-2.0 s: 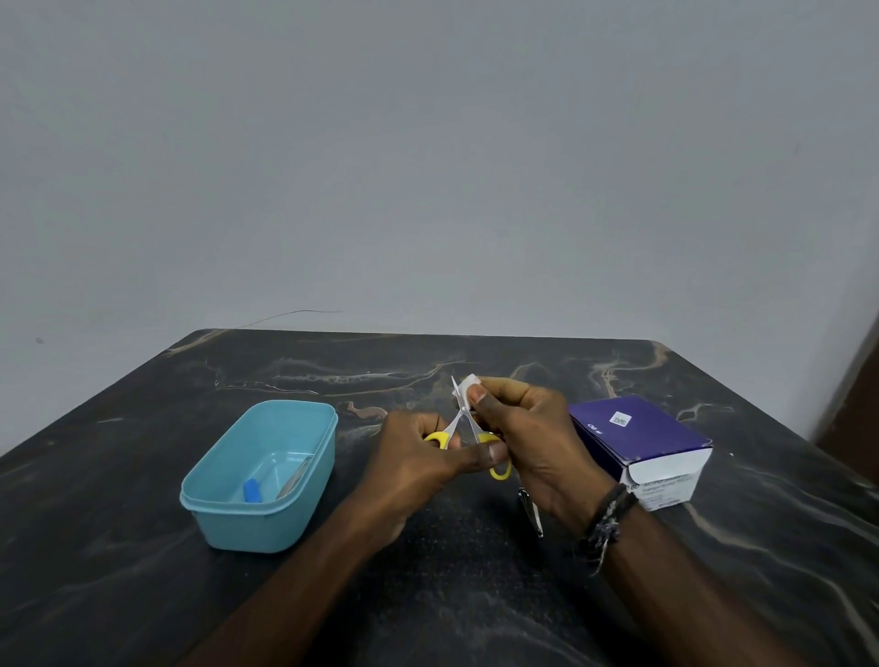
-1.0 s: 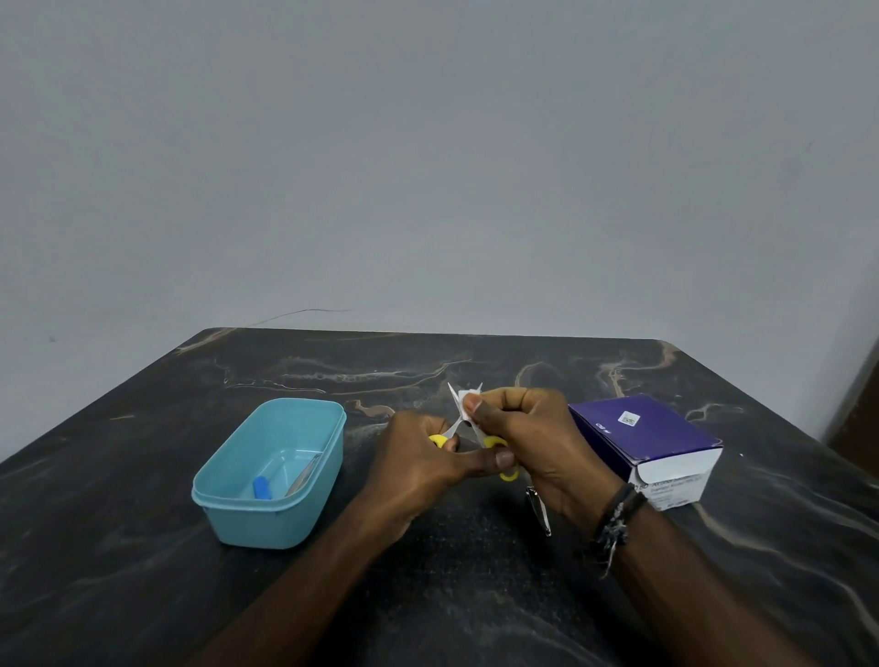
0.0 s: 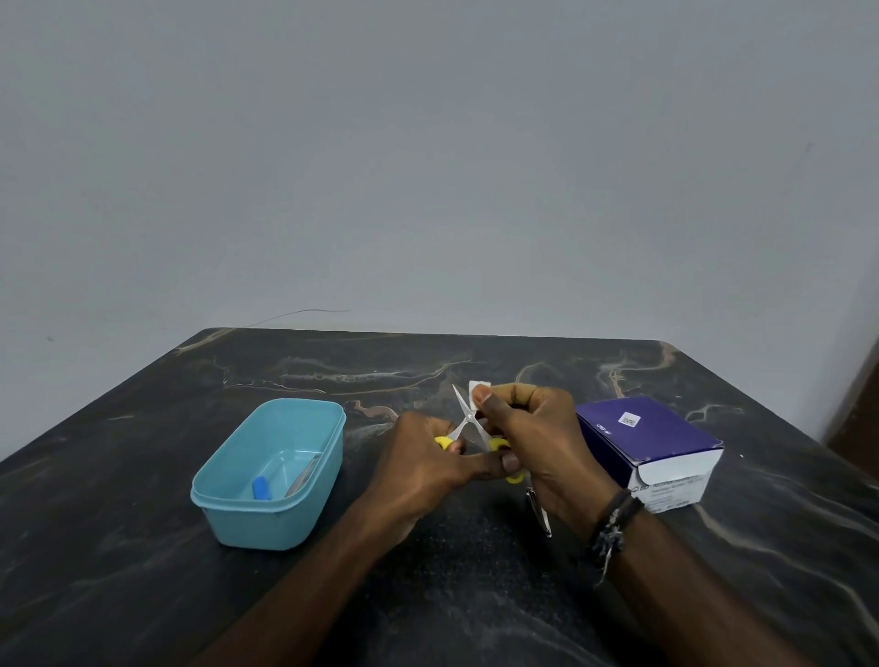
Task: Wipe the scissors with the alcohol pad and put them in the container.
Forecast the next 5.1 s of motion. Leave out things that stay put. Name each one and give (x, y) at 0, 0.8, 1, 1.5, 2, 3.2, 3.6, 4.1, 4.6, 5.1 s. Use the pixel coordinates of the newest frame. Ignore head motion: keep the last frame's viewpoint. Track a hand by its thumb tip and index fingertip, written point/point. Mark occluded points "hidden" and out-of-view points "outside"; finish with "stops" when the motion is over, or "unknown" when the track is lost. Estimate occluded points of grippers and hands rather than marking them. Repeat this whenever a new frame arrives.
yellow-handled scissors: (472, 428) (475, 441) (475, 441) (478, 449) (483, 455) (481, 447) (480, 447) (463, 430) (457, 423) (458, 420)
small white alcohol pad: (478, 392) (476, 394) (470, 400) (466, 423) (471, 408) (467, 413) (467, 418) (485, 386) (480, 402) (471, 412)
left hand: (518, 459)/(471, 464) (518, 481)/(459, 477) (517, 484)/(461, 478) (521, 489)/(482, 471) (524, 500)/(499, 487) (522, 491)/(480, 482) (523, 491)/(486, 478) (507, 468)/(440, 465) (501, 449)/(437, 460) (500, 451)/(440, 461)
right hand: (475, 384)/(474, 407) (481, 382)/(471, 394) (476, 388)/(467, 402) (462, 411)/(468, 435) (468, 393)/(469, 421) (466, 400)/(471, 428) (464, 404)/(469, 432) (490, 374)/(485, 396) (483, 390)/(477, 408) (473, 404)/(463, 420)

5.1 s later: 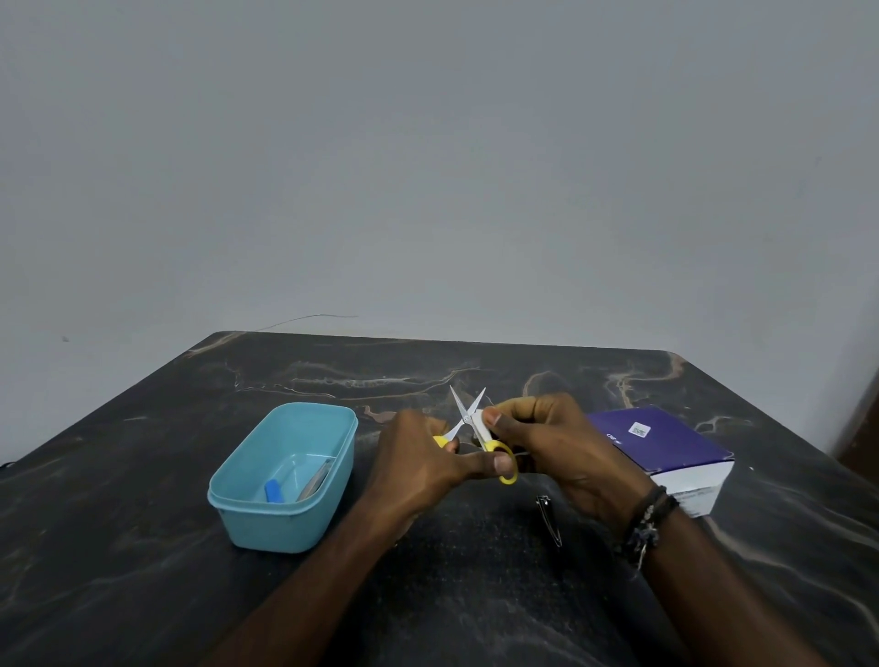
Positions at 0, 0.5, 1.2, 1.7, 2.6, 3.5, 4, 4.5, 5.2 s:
yellow-handled scissors: (470, 428) (468, 430) (477, 432) (462, 435) (451, 420) (478, 445) stops
small white alcohol pad: (482, 419) (477, 438) (480, 440) (472, 438) (482, 422) (503, 389) (503, 390) (500, 388) (477, 412)
left hand: (511, 459)/(452, 468) (508, 468)/(456, 472) (478, 405)/(479, 431) (456, 397)/(463, 420) (440, 390)/(437, 399) (482, 430)/(487, 432) (478, 428)/(482, 427) (477, 423)/(474, 423) (465, 419)/(469, 414)
right hand: (484, 412)/(474, 428) (473, 424)/(471, 448) (475, 423)/(479, 454) (470, 427)/(477, 460) (484, 412)/(478, 431) (506, 378)/(498, 401) (506, 380)/(490, 404) (504, 379)/(487, 399) (475, 411)/(472, 429)

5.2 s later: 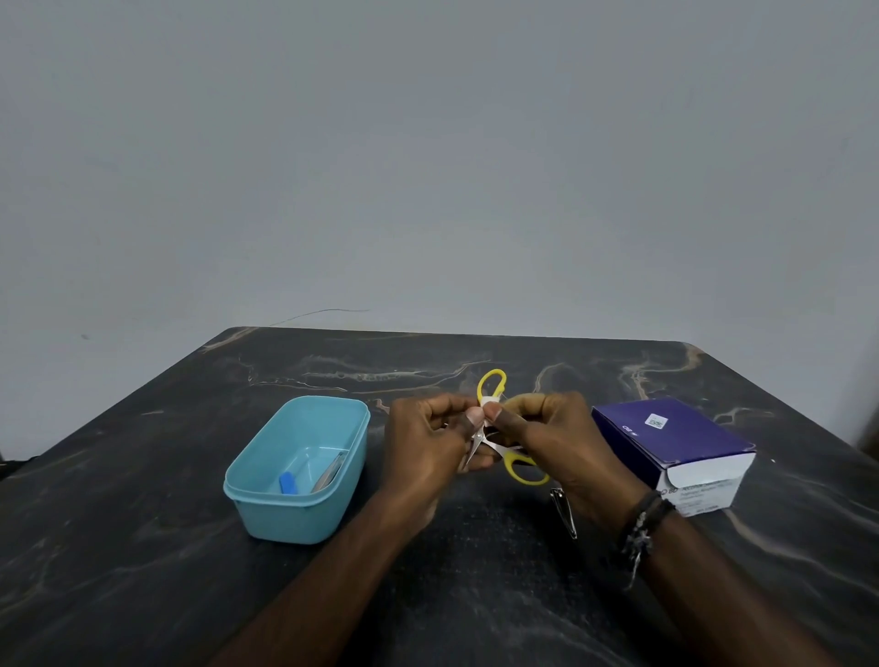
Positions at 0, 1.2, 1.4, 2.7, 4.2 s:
yellow-handled scissors: (492, 430) (470, 436) (470, 437) (462, 427) (483, 398)
small white alcohol pad: (489, 404) (474, 442) (472, 441) (477, 446) (529, 363)
left hand: (478, 412)/(482, 406) (463, 412)/(480, 397) (456, 411)/(478, 395) (456, 410)/(460, 386) (476, 399)/(471, 391)
right hand: (488, 403)/(485, 421) (470, 444)/(481, 469) (467, 446)/(478, 470) (474, 449)/(478, 466) (527, 358)/(513, 380)

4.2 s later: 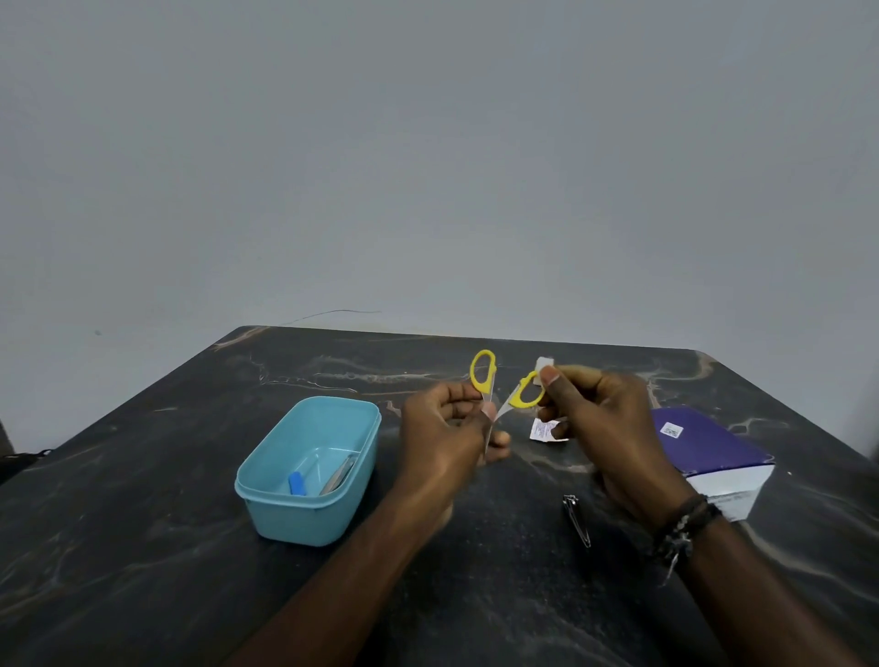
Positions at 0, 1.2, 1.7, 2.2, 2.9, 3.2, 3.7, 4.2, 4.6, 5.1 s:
yellow-handled scissors: (497, 403) (498, 406) (497, 411) (486, 398) (479, 393) (471, 401) (466, 390) (505, 391) (508, 383) (525, 397)
small white alcohol pad: (544, 369) (510, 400) (504, 406) (478, 438) (478, 429) (478, 437) (501, 408) (574, 354) (532, 377) (539, 374)
left hand: (490, 403)/(485, 395) (501, 413)/(499, 411) (502, 408)/(503, 401) (481, 388)/(493, 395) (476, 384)/(485, 386) (465, 367)/(472, 374) (441, 365)/(437, 366) (485, 390)/(478, 378) (496, 394)/(480, 385) (521, 414)/(502, 398)
right hand: (543, 363)/(528, 385) (511, 401)/(501, 417) (504, 408)/(493, 421) (473, 439)/(472, 461) (473, 430)/(470, 452) (476, 437)/(475, 462) (500, 405)/(495, 429) (576, 350)/(565, 373) (535, 372)/(522, 387) (540, 367)/(525, 385)

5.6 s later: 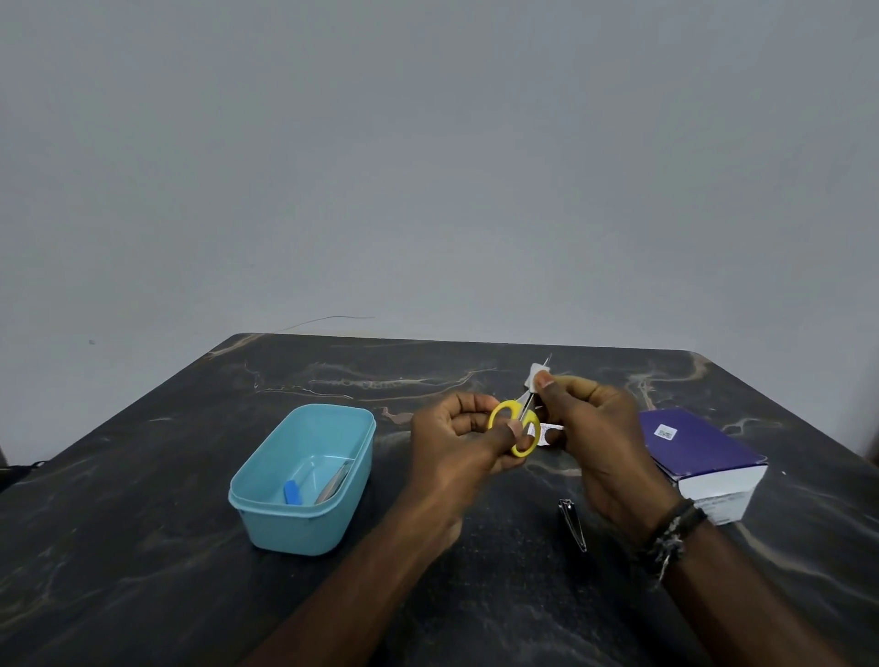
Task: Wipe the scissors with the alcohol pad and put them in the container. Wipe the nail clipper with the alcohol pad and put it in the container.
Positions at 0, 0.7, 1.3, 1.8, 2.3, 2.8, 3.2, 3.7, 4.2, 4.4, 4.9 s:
yellow-handled scissors: (525, 407) (542, 433) (285, 436) (310, 479) (306, 487) (303, 495) stops
small white alcohol pad: (537, 377) (565, 357) (561, 355) (555, 358) (565, 351) (571, 351) (543, 367) (500, 423) (497, 430) (495, 433) (492, 442)
metal nail clipper: (573, 525) (573, 525) (573, 525) (573, 525) (573, 525) (543, 493) (523, 470) (473, 427) (476, 429) stops
left hand: (522, 422)/(503, 409) (546, 456)/(526, 430) (293, 417)/(271, 422) (312, 443)/(278, 457) (399, 404)/(386, 400) (580, 497)/(570, 494) (533, 465)/(527, 455) (478, 395)/(466, 396) (486, 396)/(471, 399) (486, 394)/(475, 396) (482, 394)/(485, 398)
right hand: (536, 369)/(522, 386) (569, 352)/(551, 372) (567, 353)/(550, 362) (561, 356)/(544, 365) (570, 352)/(557, 356) (577, 354)/(558, 362) (546, 369)/(538, 362) (506, 417)/(493, 418) (478, 423)/(477, 438) (475, 430)/(476, 445) (482, 419)/(482, 442)

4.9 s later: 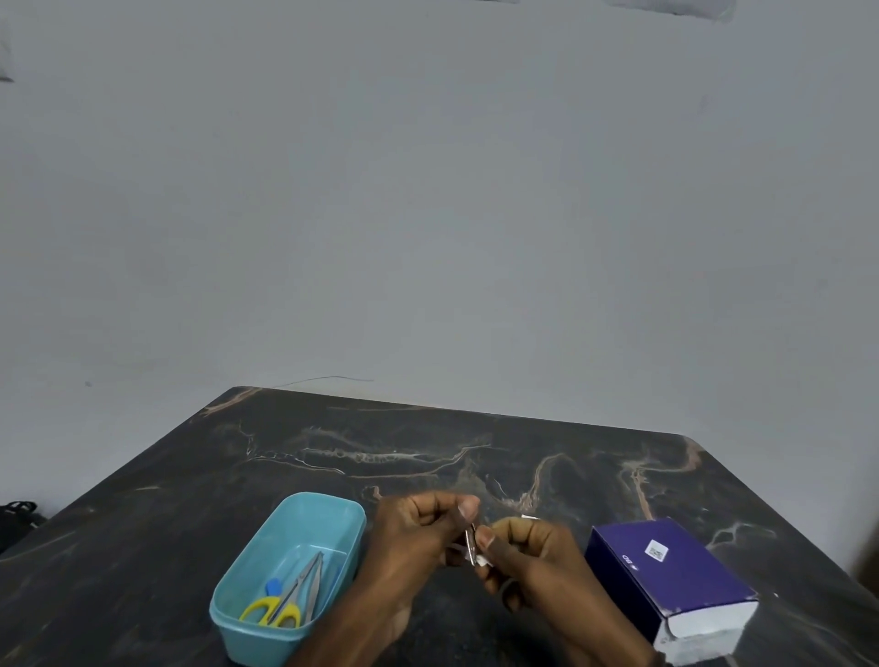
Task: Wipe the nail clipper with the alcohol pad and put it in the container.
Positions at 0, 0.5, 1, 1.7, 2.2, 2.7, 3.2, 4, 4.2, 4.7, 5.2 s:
small white alcohol pad: (482, 558) (503, 550) (498, 514) (496, 519) (493, 516) (494, 525) (498, 526) (506, 514) (497, 512) (496, 509) (493, 503)
metal nail clipper: (471, 543) (471, 578) (476, 547) (469, 526) (476, 533) (475, 534) (476, 539) (490, 546) (488, 540) (486, 534) (482, 528)
left hand: (476, 505)/(478, 506) (493, 535)/(490, 558) (480, 536)/(485, 534) (471, 515)/(479, 510) (478, 524)/(489, 523) (482, 525)/(491, 522) (484, 528)/(489, 526) (499, 541)/(492, 527) (497, 540)/(486, 528) (489, 531)/(481, 519) (485, 527)/(477, 516)
right hand: (474, 531)/(472, 557) (495, 521)/(495, 552) (502, 519)/(501, 512) (488, 533)/(496, 513) (488, 521)/(496, 522) (505, 513)/(494, 525) (507, 514)/(511, 500) (500, 516)/(489, 527) (498, 514)/(482, 522) (511, 526)/(477, 512) (503, 517)/(481, 508)

